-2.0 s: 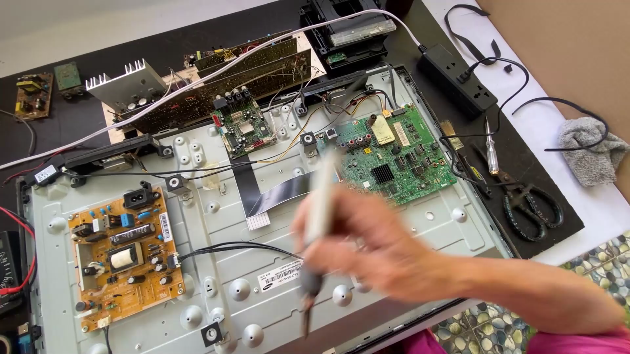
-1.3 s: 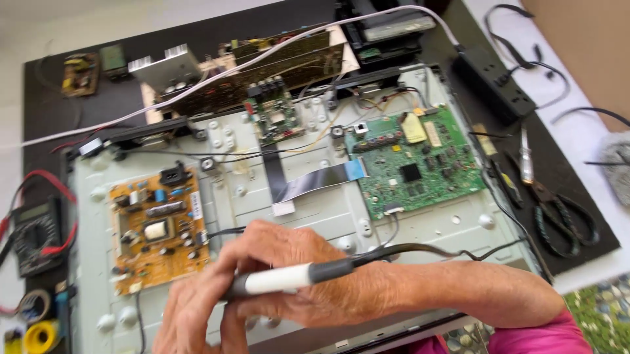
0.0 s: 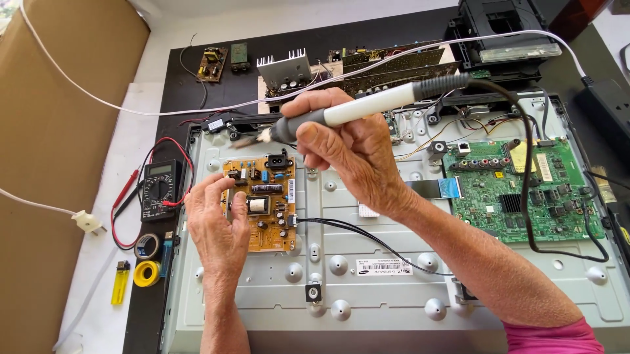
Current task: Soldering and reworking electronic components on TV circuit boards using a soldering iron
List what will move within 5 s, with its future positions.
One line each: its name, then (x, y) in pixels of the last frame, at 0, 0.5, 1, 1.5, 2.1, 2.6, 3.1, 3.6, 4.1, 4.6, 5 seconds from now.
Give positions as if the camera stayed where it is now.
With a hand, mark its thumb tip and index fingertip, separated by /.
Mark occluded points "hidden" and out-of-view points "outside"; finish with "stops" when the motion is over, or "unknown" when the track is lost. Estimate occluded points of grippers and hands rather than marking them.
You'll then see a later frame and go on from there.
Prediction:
white and grey soldering iron: (346, 111) (351, 87) (333, 94) (332, 100) (327, 106) (329, 106) (325, 108) (326, 122) (321, 132) (319, 136) (322, 139)
right hand: (303, 128)/(290, 113) (309, 96)/(310, 87) (300, 100)/(303, 98) (305, 106)/(306, 101) (299, 110)/(301, 103) (300, 110)/(302, 103) (297, 112)/(298, 105) (296, 133)/(300, 130) (295, 139)/(298, 138) (294, 144)/(296, 141) (295, 147)/(297, 146)

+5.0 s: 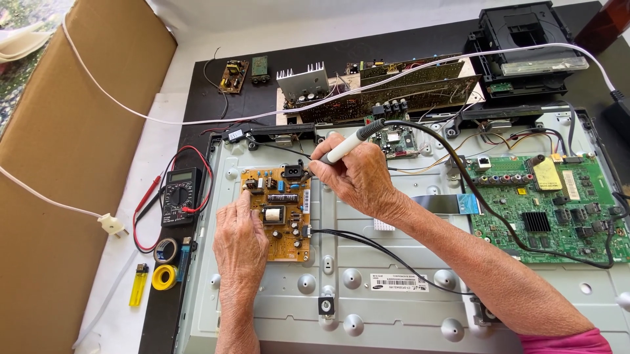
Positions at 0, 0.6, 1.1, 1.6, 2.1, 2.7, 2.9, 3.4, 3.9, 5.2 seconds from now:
white and grey soldering iron: (339, 152) (334, 160) (338, 157) (329, 166) (333, 166) (329, 182) (328, 188) (337, 201) (340, 208) (322, 200)
right hand: (312, 159)/(314, 159) (312, 168)/(317, 167) (312, 166)/(320, 162) (311, 178)/(315, 170) (309, 180)/(313, 172) (305, 193)/(310, 180) (303, 198)/(308, 183) (304, 203)/(312, 191) (308, 201)/(310, 196) (300, 205)/(296, 188)

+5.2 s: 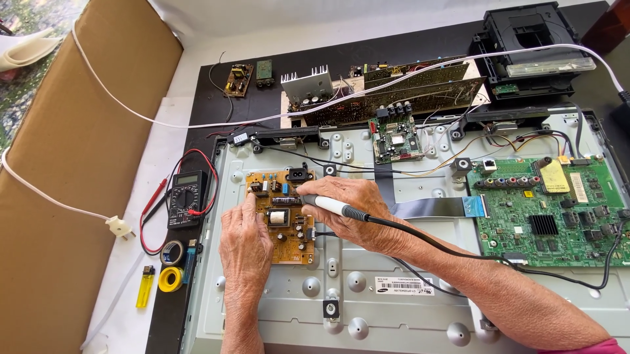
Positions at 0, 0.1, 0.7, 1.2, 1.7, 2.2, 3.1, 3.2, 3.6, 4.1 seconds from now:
white and grey soldering iron: (326, 204) (325, 202) (323, 206) (330, 198) (335, 193) (331, 200) (336, 196) (336, 195) (337, 190) (352, 177)
right hand: (304, 208)/(300, 192) (304, 208)/(301, 192) (302, 210)/(302, 193) (306, 203)/(308, 191) (307, 199)/(311, 186) (305, 204)/(307, 190) (308, 201)/(311, 188) (308, 200)/(311, 188) (308, 198)/(314, 186) (323, 184)/(328, 185)

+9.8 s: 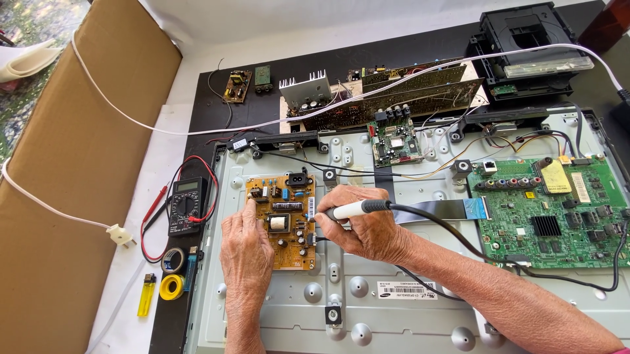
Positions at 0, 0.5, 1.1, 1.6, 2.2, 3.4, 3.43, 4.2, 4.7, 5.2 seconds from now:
white and grey soldering iron: (344, 211) (343, 210) (342, 209) (346, 207) (350, 201) (354, 190) (354, 190) (355, 218) (351, 221) (350, 213)
right hand: (319, 213)/(322, 213) (318, 213)/(321, 210) (316, 214)/(319, 208) (319, 209)/(322, 208) (321, 204)/(324, 203) (326, 191)/(330, 189) (325, 191)/(330, 189) (313, 210)/(329, 203) (314, 211)/(322, 206) (309, 213)/(320, 203)

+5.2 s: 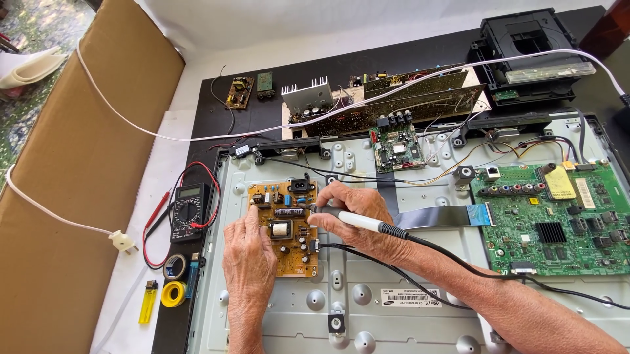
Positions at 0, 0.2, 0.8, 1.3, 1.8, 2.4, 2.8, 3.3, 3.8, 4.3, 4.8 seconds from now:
white and grey soldering iron: (352, 219) (340, 222) (341, 212) (341, 213) (354, 209) (353, 214) (350, 220) (348, 222) (346, 221) (312, 221) (302, 225)
left hand: (263, 228)/(252, 205) (263, 228)/(252, 205) (263, 229)/(252, 205) (262, 230)/(252, 205) (256, 229)/(250, 207) (257, 270)/(244, 249) (296, 309)/(285, 286) (299, 305)/(290, 280) (302, 300)/(295, 278) stops
right hand: (311, 219)/(321, 210) (313, 225)/(314, 208) (311, 222)/(314, 202) (311, 221)/(312, 201) (320, 217)/(322, 209) (321, 221)/(323, 221) (319, 227)/(321, 227) (316, 230)/(319, 227) (313, 231)/(316, 225) (290, 238)/(301, 233) (283, 236)/(297, 232)

